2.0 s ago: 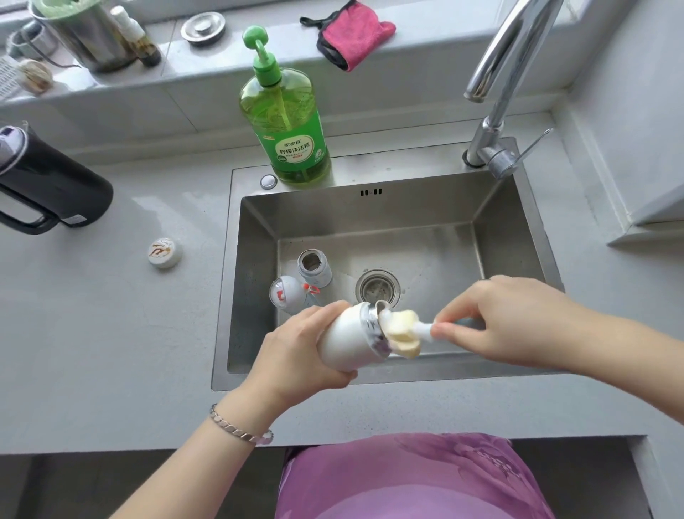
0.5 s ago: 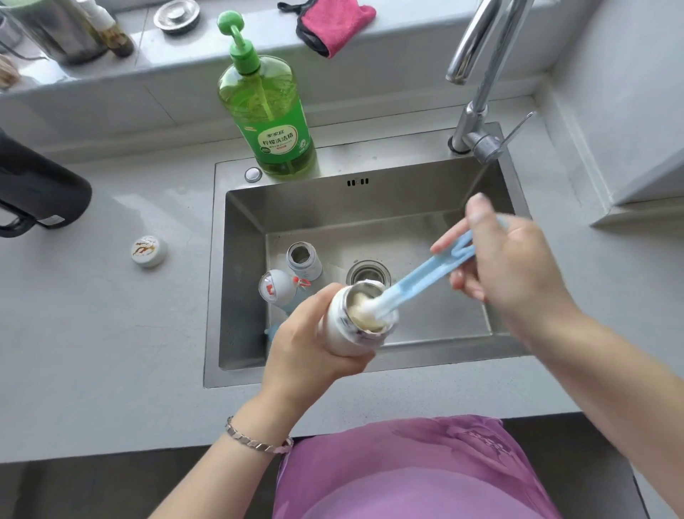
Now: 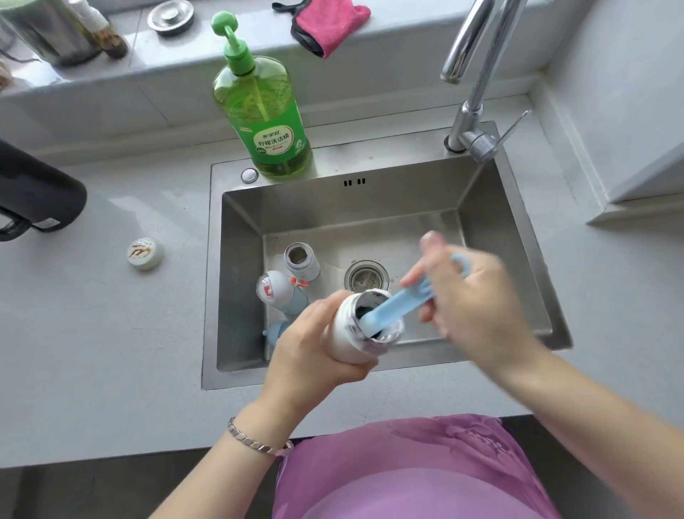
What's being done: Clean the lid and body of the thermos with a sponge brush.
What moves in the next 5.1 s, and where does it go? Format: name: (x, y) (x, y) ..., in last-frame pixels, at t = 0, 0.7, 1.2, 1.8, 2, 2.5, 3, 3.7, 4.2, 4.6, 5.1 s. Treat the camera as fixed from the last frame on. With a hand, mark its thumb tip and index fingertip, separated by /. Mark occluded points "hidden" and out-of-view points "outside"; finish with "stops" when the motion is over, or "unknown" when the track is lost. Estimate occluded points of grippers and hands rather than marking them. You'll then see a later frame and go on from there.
white thermos body: (356, 329) (351, 335) (364, 337) (342, 336) (343, 342) (330, 336) (341, 345) (359, 343) (365, 346) (365, 342) (356, 329)
yellow sponge brush with blue handle: (385, 315) (404, 311) (382, 328) (378, 316) (371, 319) (380, 309) (370, 332) (382, 314) (379, 328) (376, 332) (387, 318)
left hand: (380, 366)/(361, 296) (379, 369)/(364, 305) (390, 363)/(370, 300) (375, 375)/(358, 311) (373, 373)/(355, 307) (363, 360)/(332, 302) (369, 368)/(345, 317) (381, 380)/(368, 313) (397, 378)/(381, 313) (386, 370)/(368, 306) (372, 359)/(359, 297)
right hand: (425, 230)/(405, 288) (440, 210)/(426, 278) (377, 280)/(389, 319) (430, 259)/(406, 299) (408, 272)/(391, 292) (447, 253)/(425, 260) (399, 280)/(384, 300) (426, 255)/(411, 271) (410, 285)/(389, 292) (400, 302)/(384, 306) (418, 258)/(408, 284)

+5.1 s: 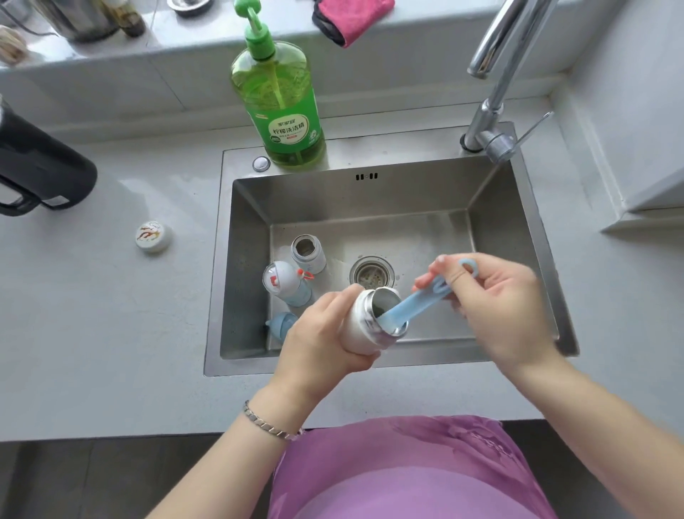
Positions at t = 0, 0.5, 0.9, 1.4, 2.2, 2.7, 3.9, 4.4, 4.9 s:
white thermos body: (367, 323) (372, 329) (365, 319) (331, 291) (329, 295) (322, 298) stops
yellow sponge brush with blue handle: (400, 314) (398, 309) (397, 306) (405, 269) (385, 244) (349, 221) (350, 233) (407, 244) (371, 272)
round white thermos lid: (153, 237) (153, 237) (153, 237) (153, 237) (153, 237) (153, 237) (238, 265) (318, 268) (324, 275)
left hand: (379, 354)/(370, 291) (371, 358)/(383, 297) (360, 351)/(368, 288) (336, 311)/(335, 262) (332, 306)/(329, 283) (266, 265)/(264, 245) (258, 271)/(235, 254) (343, 284)/(319, 249) (358, 300)/(340, 251)
right hand: (435, 254)/(423, 280) (396, 324)/(403, 333) (411, 292)/(409, 312) (468, 269)/(460, 281) (420, 256)/(412, 260) (387, 249)/(378, 248) (380, 274)/(370, 267) (432, 284)/(418, 248) (400, 295)/(374, 273)

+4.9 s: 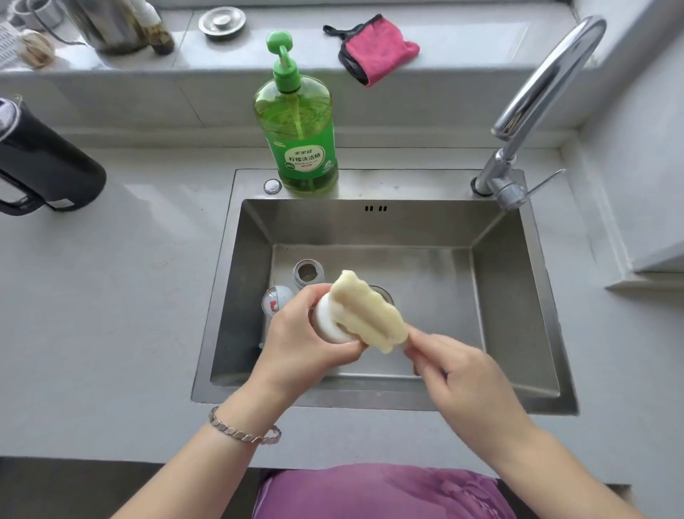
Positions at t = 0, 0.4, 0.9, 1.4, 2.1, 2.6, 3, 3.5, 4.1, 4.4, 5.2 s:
yellow sponge brush with blue handle: (379, 321) (377, 334) (368, 322) (446, 293) (394, 293) (404, 295) (417, 310) (411, 294) (412, 306) (381, 296) (388, 331)
round white thermos lid: (331, 319) (325, 304) (324, 320) (335, 305) (349, 297) (352, 293) (337, 277) (361, 289) (364, 286) (348, 301) (362, 284)
left hand: (363, 347)/(350, 296) (357, 343)/(345, 286) (372, 353)/(356, 299) (347, 320)/(343, 272) (356, 310)/(348, 289) (366, 310)/(341, 294) (355, 293)/(332, 246) (377, 306)/(349, 290) (370, 306)/(348, 287) (372, 313)/(371, 285) (358, 300)/(348, 288)
right hand: (408, 350)/(383, 322) (419, 365)/(394, 342) (409, 353)/(383, 329) (457, 324)/(443, 301) (419, 345)/(389, 306) (422, 343)/(397, 311) (435, 344)/(414, 319) (424, 338)/(401, 315) (432, 337)/(417, 305) (415, 335)/(395, 300) (415, 360)/(398, 330)

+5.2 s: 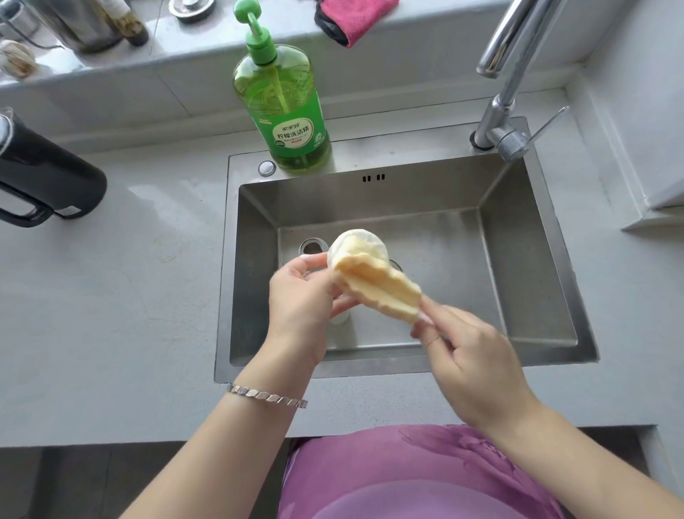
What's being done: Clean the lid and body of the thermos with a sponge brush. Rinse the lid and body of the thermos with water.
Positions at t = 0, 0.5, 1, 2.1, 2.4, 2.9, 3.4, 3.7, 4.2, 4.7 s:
yellow sponge brush with blue handle: (388, 292) (408, 269) (438, 259) (389, 295) (381, 297) (404, 282) (466, 236) (512, 211) (518, 133) (521, 128)
round white thermos lid: (357, 248) (348, 241) (338, 274) (359, 256) (365, 251) (360, 272) (432, 257) (461, 207) (436, 179) (433, 193)
chrome faucet lever: (546, 126) (546, 126) (546, 126) (546, 126) (546, 126) (546, 126) (546, 126) (546, 126) (548, 108) (549, 118)
left hand: (355, 265)/(344, 255) (356, 251)/(342, 242) (350, 242)/(351, 251) (329, 236)/(366, 238) (323, 228)/(367, 241) (335, 227)/(374, 241) (409, 209)/(438, 227) (438, 167)/(466, 182) (422, 140)/(439, 155) (416, 152)/(434, 169)
right hand: (416, 316)/(399, 291) (436, 295)/(416, 286) (454, 283)/(444, 316) (410, 316)/(397, 342) (402, 318)/(393, 344) (425, 308)/(410, 321) (478, 261)/(466, 287) (534, 224)/(520, 245) (544, 111)/(536, 100) (554, 110)/(543, 125)

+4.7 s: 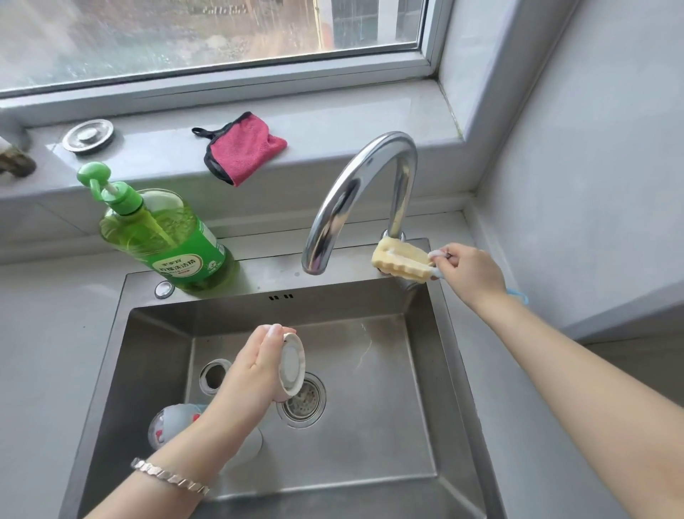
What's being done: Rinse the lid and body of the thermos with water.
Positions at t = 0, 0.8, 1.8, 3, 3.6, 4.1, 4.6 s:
yellow sponge brush with blue handle: (411, 263) (318, 329) (317, 380) (313, 366) (318, 368) (342, 391) (334, 333)
round white thermos lid: (290, 365) (222, 432) (197, 469) (201, 466) (202, 468) (203, 472) (203, 465)
chrome faucet lever: (436, 255) (422, 284) stops
left hand: (270, 320)/(296, 334) (199, 385)/(227, 394) (163, 430)/(201, 436) (165, 428)/(202, 437) stops
right hand: (437, 249)/(432, 260) (330, 344)/(324, 350) (298, 360)/(280, 333) (311, 320)/(276, 332) (290, 317)/(279, 325) (296, 297)/(299, 327) (319, 273)/(277, 294)

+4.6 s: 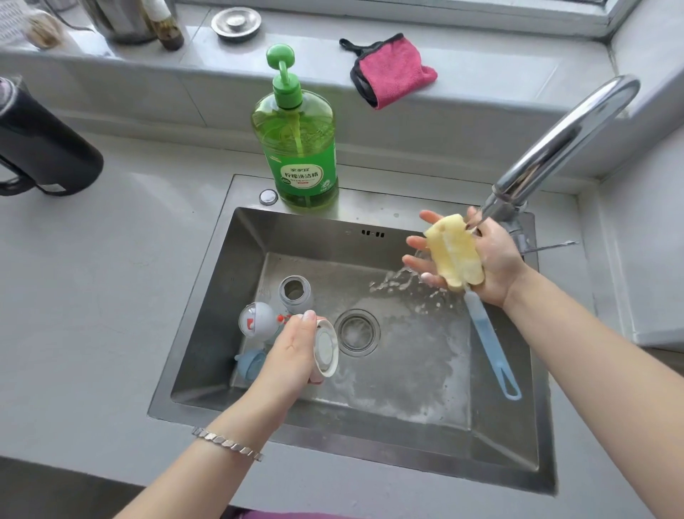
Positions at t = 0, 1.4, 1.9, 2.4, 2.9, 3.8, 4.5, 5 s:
yellow sponge brush with blue handle: (462, 270) (458, 317) (496, 354) (566, 340) hidden hidden hidden hidden
round white thermos lid: (325, 348) (328, 346) (325, 343) (356, 299) outside hidden (457, 174) (459, 242)
left hand: (305, 308)/(323, 327) (309, 304)/(327, 324) (309, 300)/(322, 321) (349, 240)/(361, 268) unknown
right hand: (459, 211)/(418, 220) (428, 220)/(438, 251) (447, 329)/(453, 333) (571, 324)/(557, 311) unknown

